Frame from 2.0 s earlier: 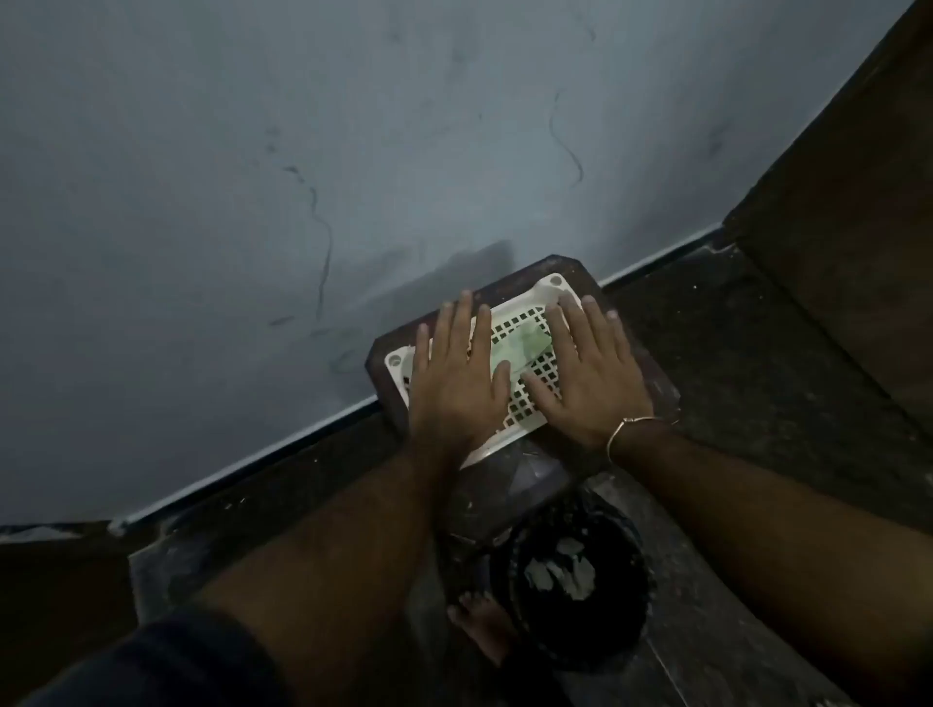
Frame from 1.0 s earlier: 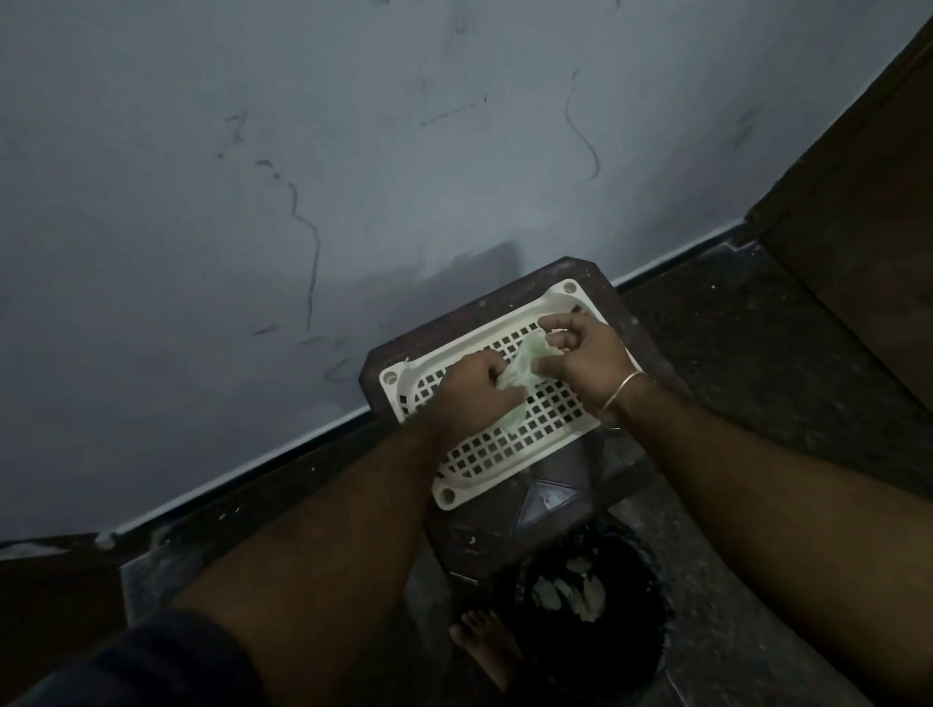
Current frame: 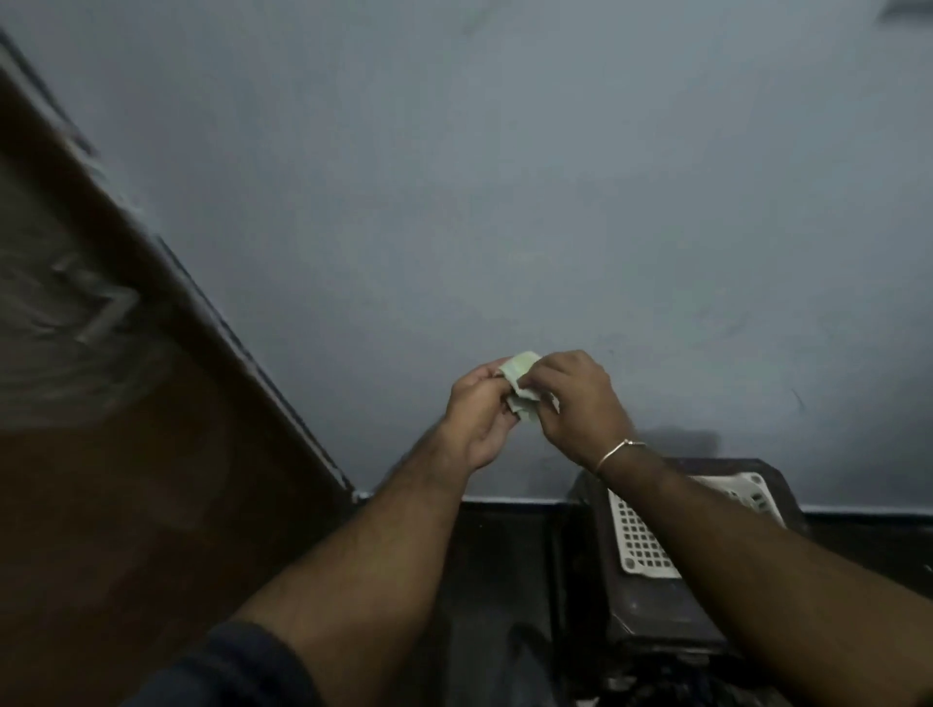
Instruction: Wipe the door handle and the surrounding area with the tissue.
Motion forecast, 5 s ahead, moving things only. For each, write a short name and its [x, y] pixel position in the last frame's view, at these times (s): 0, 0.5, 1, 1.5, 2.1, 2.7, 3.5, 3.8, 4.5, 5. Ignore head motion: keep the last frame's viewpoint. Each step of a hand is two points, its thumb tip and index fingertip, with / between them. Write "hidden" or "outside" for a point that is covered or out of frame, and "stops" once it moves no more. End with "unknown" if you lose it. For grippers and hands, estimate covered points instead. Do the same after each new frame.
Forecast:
pale green tissue: [522, 382] [222, 394] [16, 338] outside outside outside outside outside outside outside
left hand: [516, 389]/[526, 367] [214, 379]/[227, 364] outside outside outside outside outside outside outside outside
right hand: [540, 401]/[526, 390] [253, 388]/[215, 363] outside/[2, 310] outside outside outside outside outside outside outside

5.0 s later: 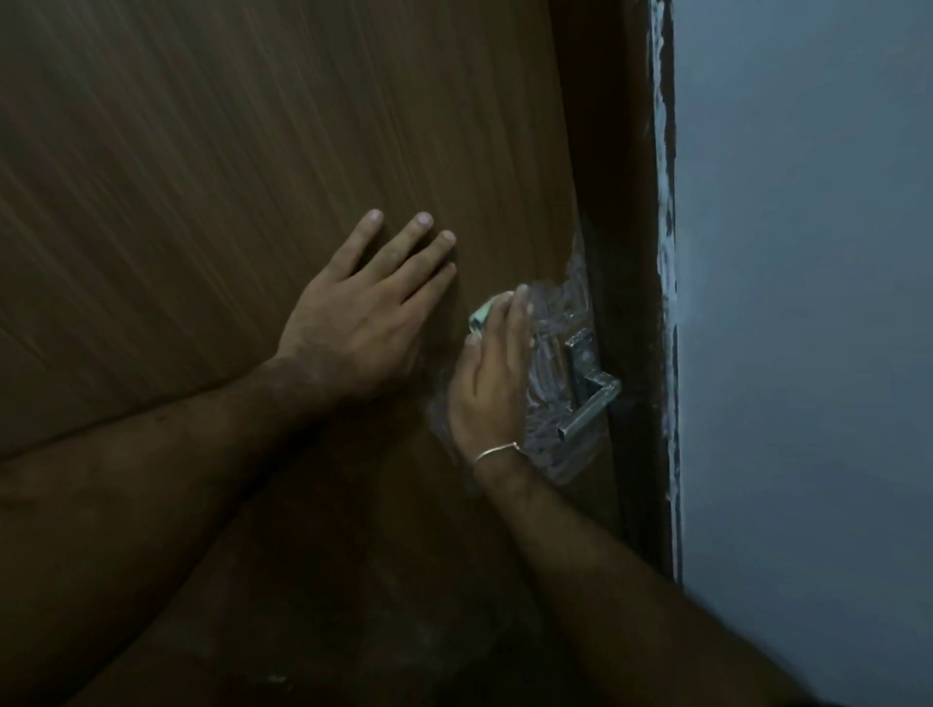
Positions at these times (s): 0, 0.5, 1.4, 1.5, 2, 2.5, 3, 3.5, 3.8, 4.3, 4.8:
pale green tissue: [485, 315] [477, 336] [568, 293] [547, 292] [574, 288] [576, 302] [574, 288] [556, 265] [539, 266] [516, 319] [447, 337]
left hand: [430, 322]/[442, 258] [443, 350]/[458, 299] [469, 313]/[485, 280] [488, 311]/[499, 268] [495, 301]/[493, 261] [493, 302]/[495, 262] [492, 304]/[501, 258] [499, 301]/[505, 256] [504, 297]/[499, 261] [510, 288]/[502, 259] [467, 183]/[512, 221]
right hand: [474, 338]/[504, 293] [484, 353]/[487, 307] [583, 295]/[581, 275] [561, 298]/[557, 279] [570, 309]/[578, 284] [571, 326]/[582, 292] [577, 294]/[581, 273] [558, 284]/[557, 260] [543, 287]/[538, 258] [517, 333]/[511, 302] [461, 368]/[452, 333]

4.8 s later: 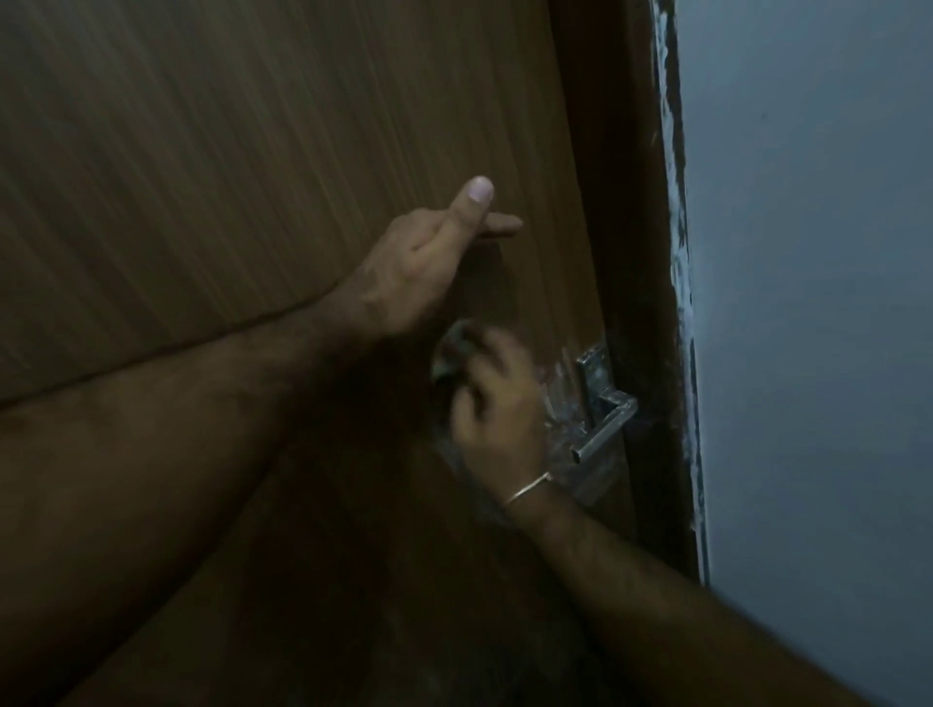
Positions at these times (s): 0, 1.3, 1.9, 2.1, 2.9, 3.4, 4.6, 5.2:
pale green tissue: [453, 353] [531, 362] [556, 291] [470, 308] [571, 369] [581, 354] [551, 389] [479, 399]
left hand: [473, 188]/[519, 230] [463, 396]/[477, 347] [470, 388]/[478, 338] [463, 364]/[466, 302] [485, 380]/[490, 329] [489, 375]/[487, 334] [484, 393]/[500, 343] [463, 376]/[500, 347]
right hand: [469, 384]/[459, 349] [536, 382]/[534, 354] [559, 312]/[563, 280] [483, 356]/[469, 319] [592, 388]/[579, 360] [586, 372]/[582, 350] [565, 400]/[555, 383] [486, 433]/[483, 409]

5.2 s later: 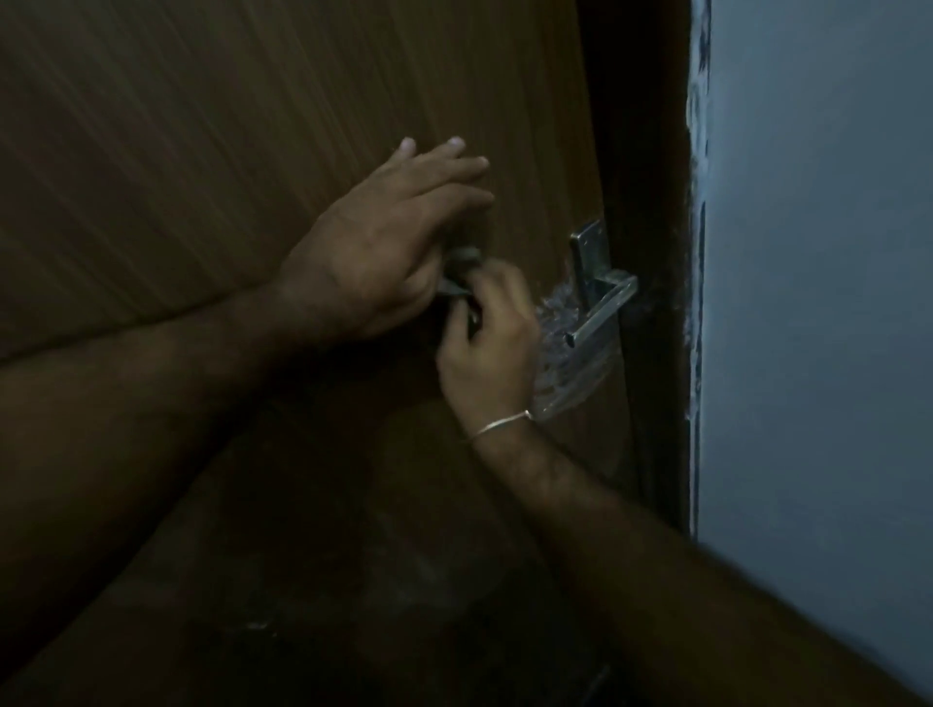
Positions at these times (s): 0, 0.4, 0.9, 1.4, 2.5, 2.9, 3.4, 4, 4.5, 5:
pale green tissue: [458, 274] [440, 343] [482, 330] [567, 327] [601, 359] [582, 345] [557, 389] [524, 357] [500, 413] [516, 338]
left hand: [435, 233]/[480, 200] [434, 326]/[464, 274] [503, 335]/[473, 301] [546, 320]/[504, 297] [567, 402]/[604, 345] [611, 366]/[576, 304] [554, 383]/[544, 374] [521, 399]/[530, 366] [456, 361]/[478, 331] [478, 363]/[490, 314]
right hand: [468, 312]/[464, 286] [462, 360]/[448, 329] [496, 338]/[482, 322] [581, 343]/[566, 246] [628, 290]/[604, 310] [601, 361]/[577, 288] [552, 386]/[548, 373] [485, 398]/[497, 371] [494, 421]/[497, 404] [486, 384]/[497, 339]

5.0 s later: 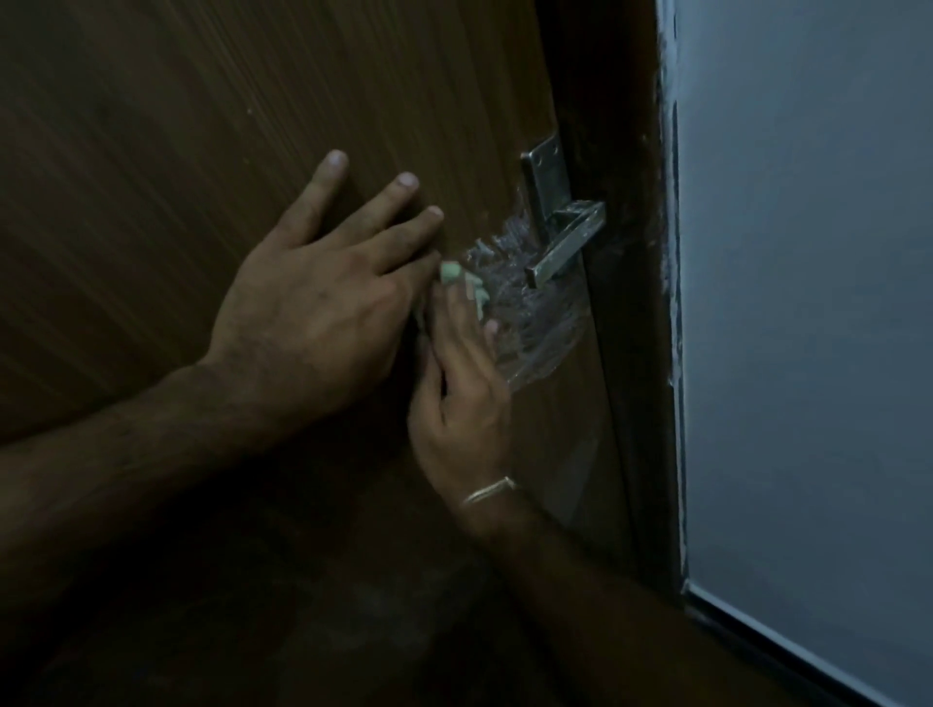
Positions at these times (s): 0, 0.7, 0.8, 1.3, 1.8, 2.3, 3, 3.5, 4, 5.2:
pale green tissue: [464, 286] [493, 313] [506, 285] [520, 383] [508, 365] [569, 351] [533, 343] [503, 298] [508, 229] [572, 296]
left hand: [412, 310]/[425, 250] [455, 311]/[475, 235] [457, 306]/[478, 244] [467, 311]/[466, 252] [476, 292]/[467, 237] [490, 311]/[480, 257] [488, 324]/[484, 255] [491, 311]/[480, 249] [489, 282]/[478, 207] [480, 318]/[479, 240]
right hand: [430, 347]/[440, 289] [477, 359]/[494, 309] [489, 327]/[509, 282] [505, 400]/[523, 367] [497, 392]/[496, 364] [572, 361]/[571, 338] [544, 359]/[535, 335] [501, 355]/[496, 311] [460, 306]/[488, 243] [551, 317]/[577, 281]

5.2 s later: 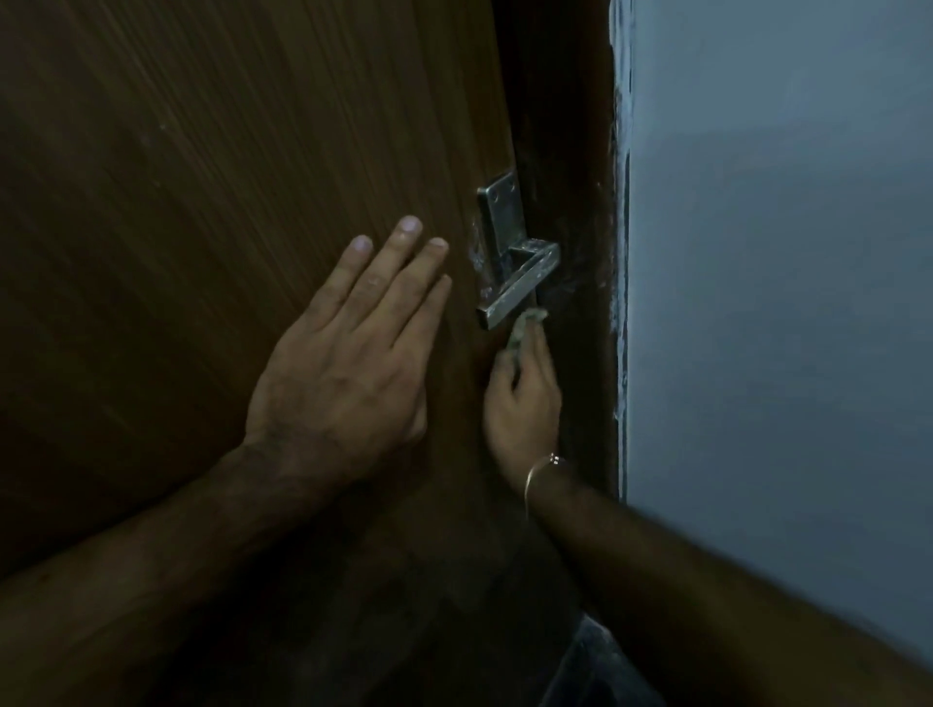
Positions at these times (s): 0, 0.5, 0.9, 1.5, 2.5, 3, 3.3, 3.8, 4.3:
pale green tissue: [525, 327] [467, 277] [477, 227] [476, 284] [501, 277] [519, 258] [486, 301] [529, 311] [547, 222]
left hand: [429, 356]/[431, 271] [448, 361]/[437, 272] [449, 351]/[443, 253] [441, 348]/[435, 265] [472, 314]/[478, 286] [455, 308]/[465, 286] [448, 302]/[454, 278] [470, 275]/[488, 257] [504, 280]/[516, 279]
right hand: [503, 348]/[530, 312] [420, 351]/[452, 279] [431, 299]/[473, 227] [454, 331]/[474, 276] [530, 304]/[493, 276] [530, 291]/[508, 268] [512, 317]/[483, 296] [551, 315]/[549, 305] [566, 237]/[555, 224]

